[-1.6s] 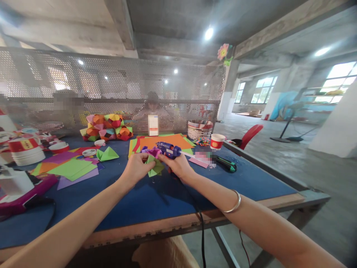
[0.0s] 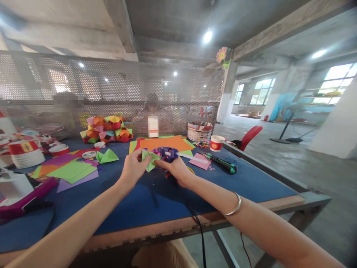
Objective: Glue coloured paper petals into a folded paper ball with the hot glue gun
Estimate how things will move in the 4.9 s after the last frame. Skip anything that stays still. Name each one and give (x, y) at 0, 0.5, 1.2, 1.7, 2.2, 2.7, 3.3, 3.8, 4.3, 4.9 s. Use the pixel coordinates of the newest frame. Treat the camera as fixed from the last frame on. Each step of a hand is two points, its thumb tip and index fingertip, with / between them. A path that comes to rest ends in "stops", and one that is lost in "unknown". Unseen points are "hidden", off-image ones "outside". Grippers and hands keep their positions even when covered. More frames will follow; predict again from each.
left hand: (153, 156)/(152, 157) (156, 161)/(156, 157) (158, 160)/(155, 158) (163, 162)/(156, 162) (162, 162)/(159, 162) (164, 163)/(158, 162) (160, 162)/(156, 161) (148, 156)/(145, 156) stops
right hand: (151, 161)/(158, 161) (161, 163)/(166, 160) (155, 162)/(161, 159) (158, 163)/(162, 158) (156, 164)/(163, 159) (158, 163)/(164, 158) (157, 160)/(161, 160) (156, 161)/(157, 164) (157, 162)/(158, 165) (158, 163)/(159, 167)

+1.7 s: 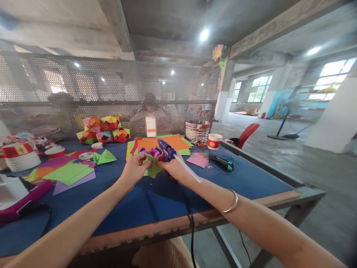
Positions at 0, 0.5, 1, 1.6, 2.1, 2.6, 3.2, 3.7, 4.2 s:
blue hot glue gun: (167, 150) (167, 150) (168, 149) (165, 152) (163, 157) (163, 157) (162, 158) (162, 157) hidden
green and purple folded paper ball section: (152, 162) (152, 161) (152, 162) (150, 162) (143, 160) (144, 160) (143, 160) (143, 160) (147, 160)
left hand: (160, 161)/(154, 162) (159, 162)/(156, 161) (161, 162)/(155, 162) (157, 162)/(154, 160) (146, 156)/(143, 156) (147, 156)/(144, 156) (147, 155)/(144, 157) (145, 153)/(142, 156) (153, 158)/(149, 159)
right hand: (155, 163)/(159, 158) (153, 163)/(160, 159) (155, 163)/(161, 157) (154, 160)/(159, 159) (154, 161)/(155, 164) (155, 162)/(156, 164) (155, 163)/(156, 166) (157, 163)/(157, 167) unknown

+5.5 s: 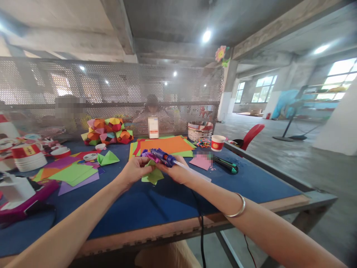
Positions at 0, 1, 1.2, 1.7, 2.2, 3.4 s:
right hand: (156, 164)/(157, 166) (156, 162)/(157, 163) (156, 164)/(158, 166) (158, 166)/(159, 167) (155, 161)/(155, 158) (158, 163)/(155, 161)

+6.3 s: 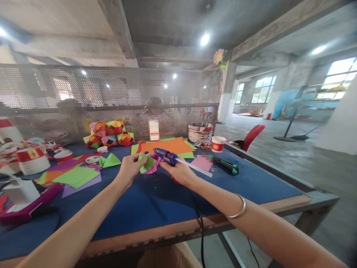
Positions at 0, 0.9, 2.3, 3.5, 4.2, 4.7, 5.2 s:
blue hot glue gun: (167, 157) (167, 160) (174, 153) (169, 157) (166, 159) stops
left hand: (153, 158)/(150, 159) (153, 158)/(150, 159) (158, 160)/(154, 161) (161, 172)/(159, 172) unknown
right hand: (159, 162)/(160, 167) (159, 167)/(158, 166) (163, 157)/(163, 158) (155, 166)/(160, 164) (155, 167)/(154, 164) stops

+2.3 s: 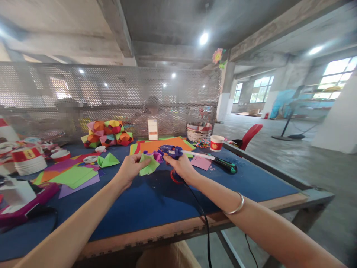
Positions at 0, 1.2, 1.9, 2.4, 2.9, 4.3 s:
blue hot glue gun: (172, 153) (167, 157) (165, 159) (162, 161) (163, 160) (167, 158)
left hand: (157, 160)/(153, 161) (160, 171)/(157, 171) unknown
right hand: (162, 156)/(162, 158) (154, 165)/(159, 164) (154, 166)/(153, 163) (156, 167)/(154, 163) (155, 165)/(154, 163) (157, 167)/(161, 167)

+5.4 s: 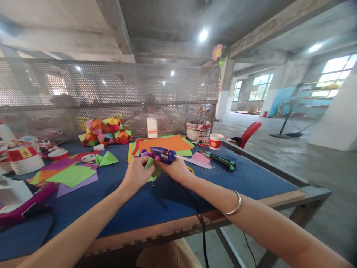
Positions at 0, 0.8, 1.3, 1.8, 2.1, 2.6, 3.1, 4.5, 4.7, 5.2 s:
left hand: (153, 166)/(154, 170) (156, 161)/(154, 160) (157, 163)/(155, 159) (154, 173)/(156, 171) (155, 166)/(153, 163) (155, 168)/(157, 165) (154, 166)/(156, 165) (151, 151)/(151, 155) (151, 158)/(149, 163) (147, 165)/(147, 170)
right hand: (154, 161)/(153, 158) (154, 163)/(160, 163) (160, 161)/(162, 161) (154, 162)/(157, 161) (156, 162)/(158, 161) (153, 166)/(157, 162) (157, 163)/(158, 163) (161, 162)/(158, 156) (162, 161)/(160, 157) (162, 163)/(163, 161)

